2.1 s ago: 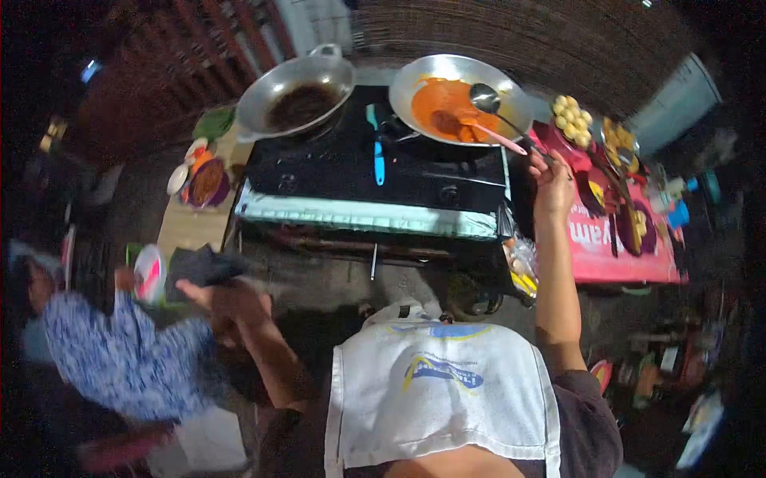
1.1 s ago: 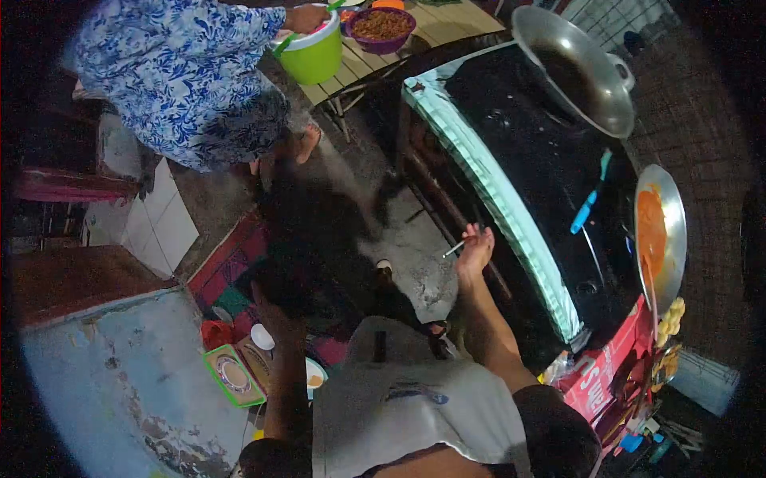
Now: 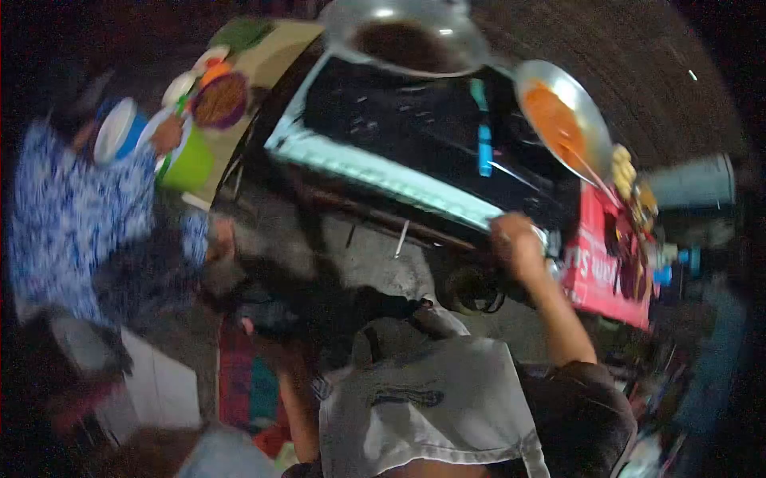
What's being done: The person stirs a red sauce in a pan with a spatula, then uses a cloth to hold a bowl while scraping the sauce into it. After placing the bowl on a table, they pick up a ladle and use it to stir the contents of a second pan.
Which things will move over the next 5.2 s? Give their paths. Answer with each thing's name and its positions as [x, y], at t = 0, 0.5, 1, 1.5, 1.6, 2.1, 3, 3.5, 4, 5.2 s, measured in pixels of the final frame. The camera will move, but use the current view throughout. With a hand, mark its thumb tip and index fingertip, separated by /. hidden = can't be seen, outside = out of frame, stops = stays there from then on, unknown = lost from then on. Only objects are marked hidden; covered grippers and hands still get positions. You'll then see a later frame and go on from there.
dark grey cloth: [273, 315] [479, 206] [516, 158] [512, 149] [514, 149] [512, 142] stops
pink spatula: [589, 171] [583, 151] [595, 137] [582, 125] [591, 139] [592, 129] [588, 115] [598, 113] [623, 149] [612, 140]
left hand: [277, 318]/[253, 306] [461, 184]/[478, 186] [512, 132]/[513, 140] [511, 126]/[505, 130] [512, 124]/[506, 130] [520, 124]/[512, 128] [527, 130]/[511, 128] stops
right hand: [500, 236]/[496, 221] [600, 166]/[601, 146] [609, 143]/[604, 141] [604, 136]/[601, 136] [611, 140]/[608, 141] [607, 135]/[606, 136] [611, 128]/[608, 128] [624, 123]/[619, 120] [635, 144]/[638, 145] [627, 139]/[625, 141]

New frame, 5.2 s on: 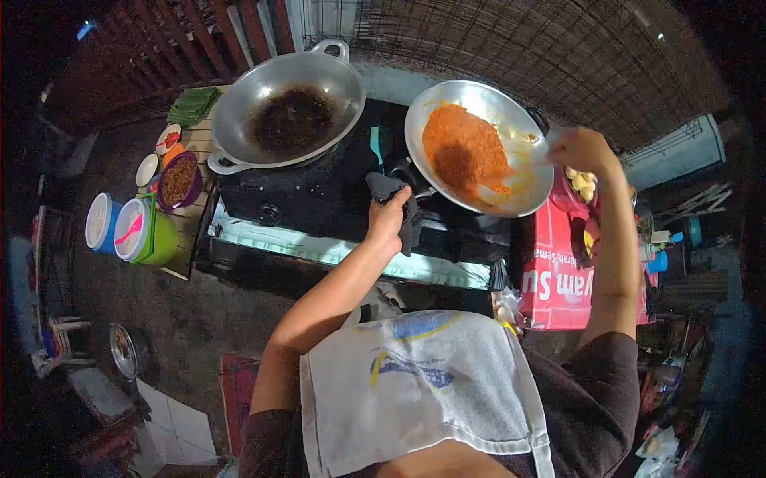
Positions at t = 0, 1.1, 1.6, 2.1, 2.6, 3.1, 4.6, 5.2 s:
pink spatula: [527, 165] [515, 154] [538, 156] [525, 117] [509, 125] [519, 142] [505, 138] [528, 151]
right hand: [548, 159]/[549, 159] [543, 172]/[544, 172] [567, 157]/[566, 158] [551, 125]/[545, 119] [536, 129]/[531, 123] [561, 149]/[559, 150] [536, 137]/[540, 138] [549, 142]/[552, 141]

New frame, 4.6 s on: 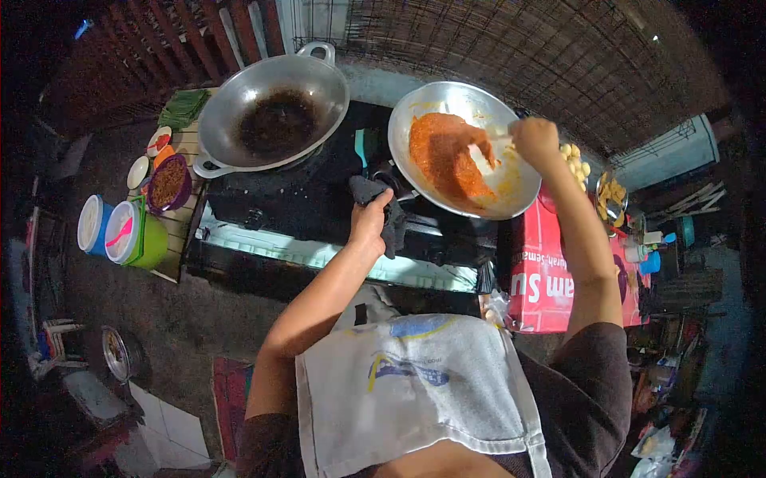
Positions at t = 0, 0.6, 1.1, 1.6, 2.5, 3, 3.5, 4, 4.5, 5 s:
pink spatula: [491, 140] [513, 152] [500, 161] [462, 147] [466, 156] [476, 184] [488, 152] [495, 143] [501, 118] [525, 125]
right hand: [522, 138]/[527, 139] [535, 143]/[538, 142] [521, 161]/[524, 157] [502, 156]/[504, 153] [497, 176]/[493, 169] [510, 181]/[510, 184] [517, 155]/[519, 157] [529, 153]/[528, 153] [539, 125]/[526, 119] [551, 126]/[542, 123]

